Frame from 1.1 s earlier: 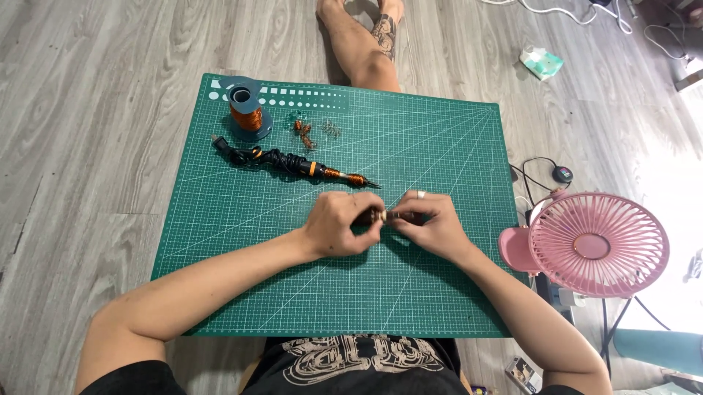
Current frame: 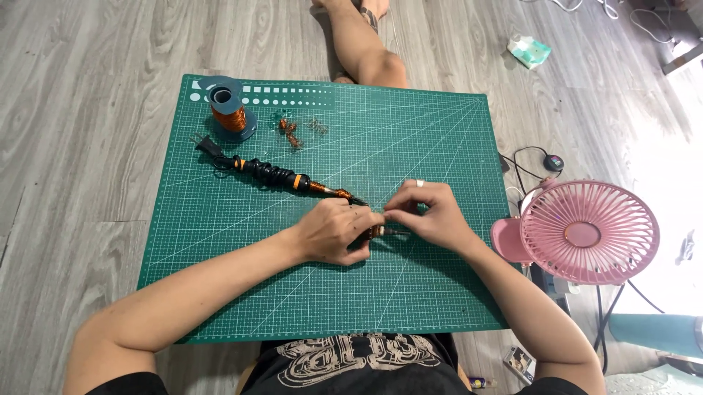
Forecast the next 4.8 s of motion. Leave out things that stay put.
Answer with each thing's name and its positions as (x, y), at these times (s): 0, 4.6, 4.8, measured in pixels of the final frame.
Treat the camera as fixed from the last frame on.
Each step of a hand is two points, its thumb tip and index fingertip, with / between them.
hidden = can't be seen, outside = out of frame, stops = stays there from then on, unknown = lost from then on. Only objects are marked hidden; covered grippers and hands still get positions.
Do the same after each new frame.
brown copper-wound motor rotor with shaft: (368, 233) (360, 218) (356, 214)
left hand: (367, 236)/(378, 222) (363, 219)/(372, 207) (362, 213)/(368, 201)
right hand: (385, 214)/(387, 211) outside (439, 330)/(448, 302)

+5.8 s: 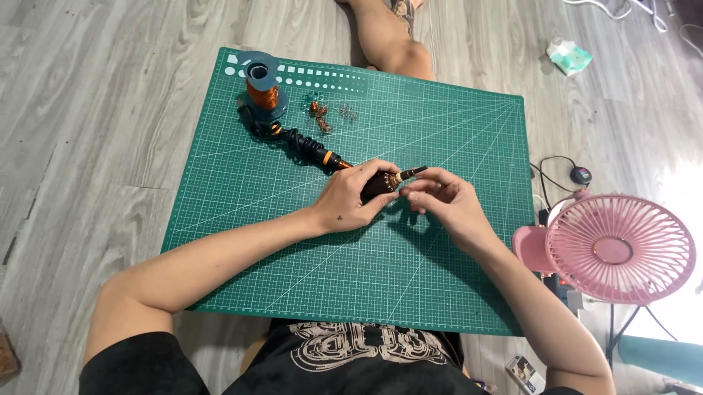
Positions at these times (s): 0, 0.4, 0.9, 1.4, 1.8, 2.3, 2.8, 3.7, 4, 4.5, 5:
brown copper-wound motor rotor with shaft: (381, 183) (379, 179) (362, 161) (361, 159) (357, 158) (362, 162) (368, 162) (365, 161) (364, 159) (364, 158) (360, 156)
left hand: (396, 194)/(396, 173) (394, 188)/(394, 167) (377, 166)/(374, 149) (376, 163)/(372, 147) (372, 159)/(367, 143) (377, 165)/(372, 148) (381, 166)/(375, 149) (378, 164)/(373, 148) (377, 163)/(372, 146) (376, 159)/(372, 145) (371, 158)/(367, 143)
right hand: (407, 198)/(409, 176) (412, 190)/(407, 188) (406, 185)/(404, 186) (401, 183)/(401, 182) (395, 191)/(395, 178) (407, 177)/(410, 170) (416, 176)/(422, 170) (408, 185)/(412, 176) (405, 187)/(406, 182) (437, 167)/(437, 161) (415, 177)/(425, 171)

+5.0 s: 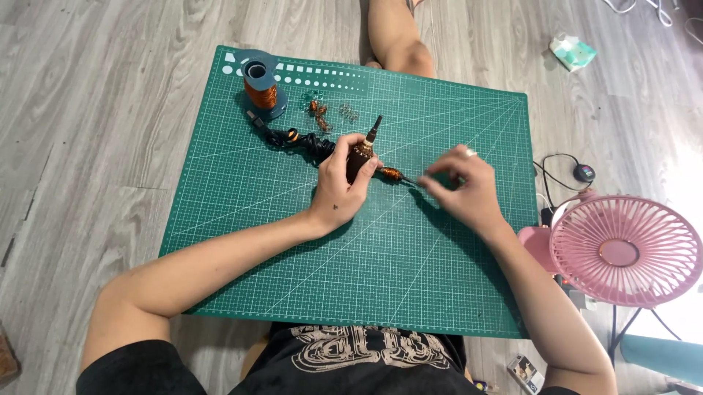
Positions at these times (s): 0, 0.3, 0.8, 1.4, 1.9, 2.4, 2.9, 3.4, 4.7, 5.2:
brown copper-wound motor rotor with shaft: (361, 155) (361, 153) (379, 170) (371, 164) (369, 161) (364, 159) (362, 155) (368, 166) (359, 155) (358, 154)
left hand: (372, 157)/(369, 142) (371, 157)/(368, 141) (391, 177)/(390, 158) (382, 167)/(382, 151) (380, 165)/(379, 151) (376, 161)/(374, 145) (373, 158)/(371, 144) (380, 171)/(378, 152) (371, 156)/(367, 141) (370, 156)/(366, 142)
right hand: (418, 177)/(428, 170) (417, 179)/(418, 176) (413, 182)/(414, 181) (417, 203)/(420, 204) (441, 177)/(429, 178) (465, 163)/(456, 163) (438, 175)/(465, 131) (415, 182)/(403, 172) (469, 187)/(460, 195) (487, 184)/(484, 180)

